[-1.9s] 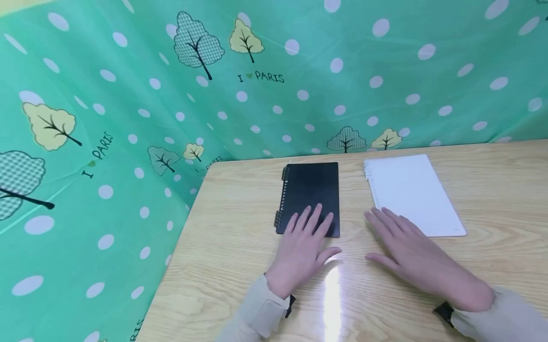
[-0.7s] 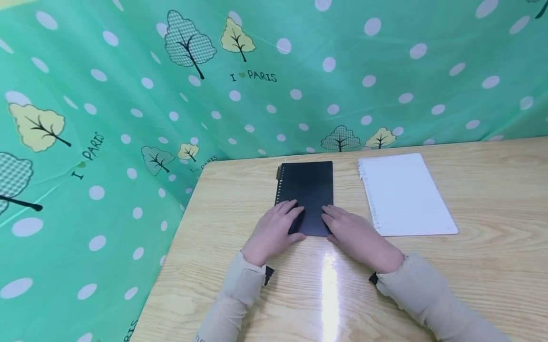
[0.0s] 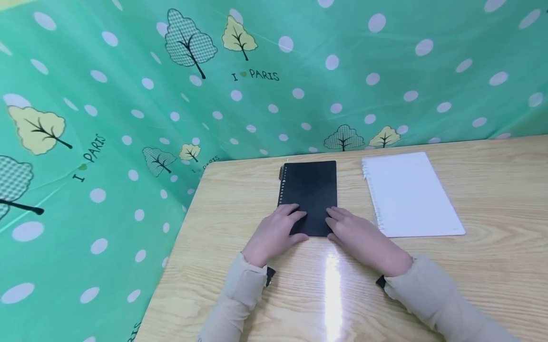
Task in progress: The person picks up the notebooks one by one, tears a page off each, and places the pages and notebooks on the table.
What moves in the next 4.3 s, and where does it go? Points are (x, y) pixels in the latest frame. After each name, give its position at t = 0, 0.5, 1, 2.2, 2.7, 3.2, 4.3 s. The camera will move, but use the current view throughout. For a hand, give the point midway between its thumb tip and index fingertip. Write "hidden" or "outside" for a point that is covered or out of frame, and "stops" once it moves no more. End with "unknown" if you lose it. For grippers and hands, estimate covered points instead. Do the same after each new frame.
left hand: (304, 226) (303, 225) (302, 225) (301, 224) (300, 223) (295, 215) (278, 209)
right hand: (326, 230) (328, 220) (333, 212) (327, 209) (321, 205) (305, 198) (272, 189)

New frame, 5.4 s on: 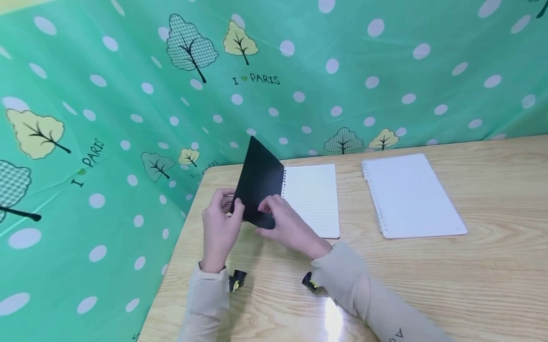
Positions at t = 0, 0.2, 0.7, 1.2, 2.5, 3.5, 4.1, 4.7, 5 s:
left hand: (234, 197) (231, 197) (225, 199) (221, 200) (223, 219) (229, 211) (258, 189) (267, 185) (271, 185)
right hand: (254, 223) (255, 223) (257, 226) (262, 229) (270, 233) (268, 230) (286, 194) (306, 181) (316, 177)

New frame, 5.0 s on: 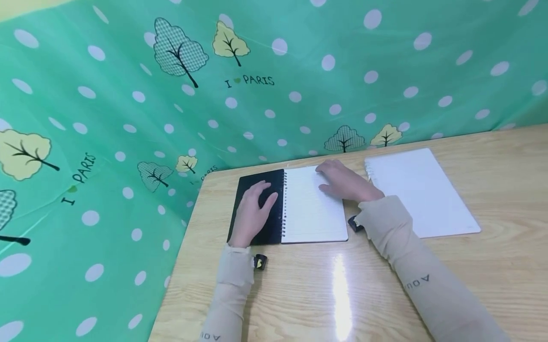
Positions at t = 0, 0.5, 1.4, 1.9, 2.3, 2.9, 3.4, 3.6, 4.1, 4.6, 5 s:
right hand: (317, 178) (321, 173) (324, 172) (322, 170) (321, 176) (317, 177) (308, 186) (305, 191) (300, 203) (302, 208) (305, 211)

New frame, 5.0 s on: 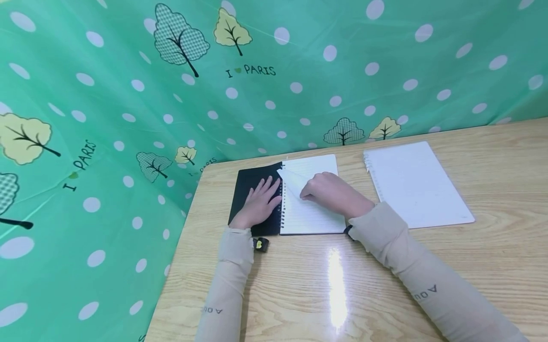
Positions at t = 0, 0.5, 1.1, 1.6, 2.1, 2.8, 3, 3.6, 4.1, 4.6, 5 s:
lined notebook page: (308, 201) (306, 202) (300, 202) (296, 205) (297, 207) (299, 221) (298, 224) (298, 243) (301, 247) (302, 264) (302, 268)
right hand: (304, 202) (306, 203) (304, 209) (299, 224) (307, 230) (317, 249) (312, 257) (309, 282) (317, 286) (318, 299) (320, 311)

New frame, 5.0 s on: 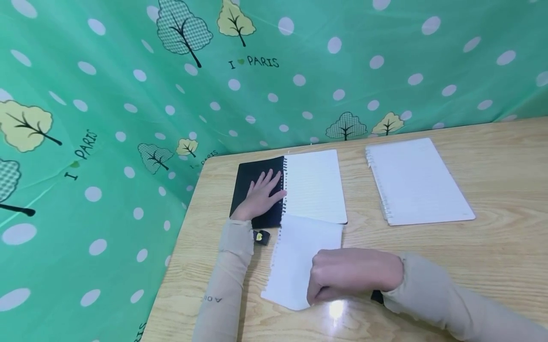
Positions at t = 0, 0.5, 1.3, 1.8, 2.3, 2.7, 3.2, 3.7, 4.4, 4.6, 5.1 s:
lined notebook page: (302, 261) (305, 275) (305, 285) (295, 275) (289, 263) (286, 243) (297, 220) (302, 236) (312, 269) (311, 277) (311, 286)
right hand: (319, 304) (320, 329) outside (309, 313) (300, 270) (310, 235) (325, 208) (332, 202) (336, 227) (335, 232) (336, 240)

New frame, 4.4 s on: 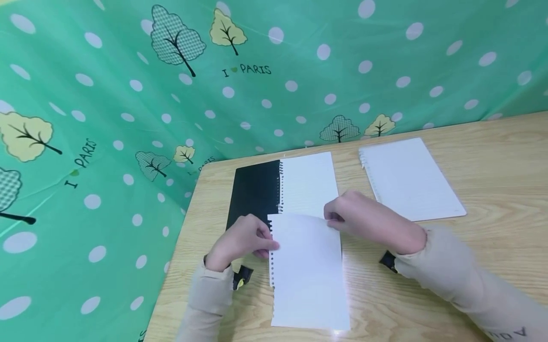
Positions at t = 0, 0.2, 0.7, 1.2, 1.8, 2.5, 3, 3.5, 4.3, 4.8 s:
lined notebook page: (308, 270) (308, 278) (308, 287) stops
left hand: (272, 250) (273, 256) (273, 266) (273, 266) (269, 228) (262, 214) (255, 214) (255, 220) (246, 215) (229, 207)
right hand: (330, 228) (330, 233) (331, 240) (327, 238) (303, 232) (272, 225) stops

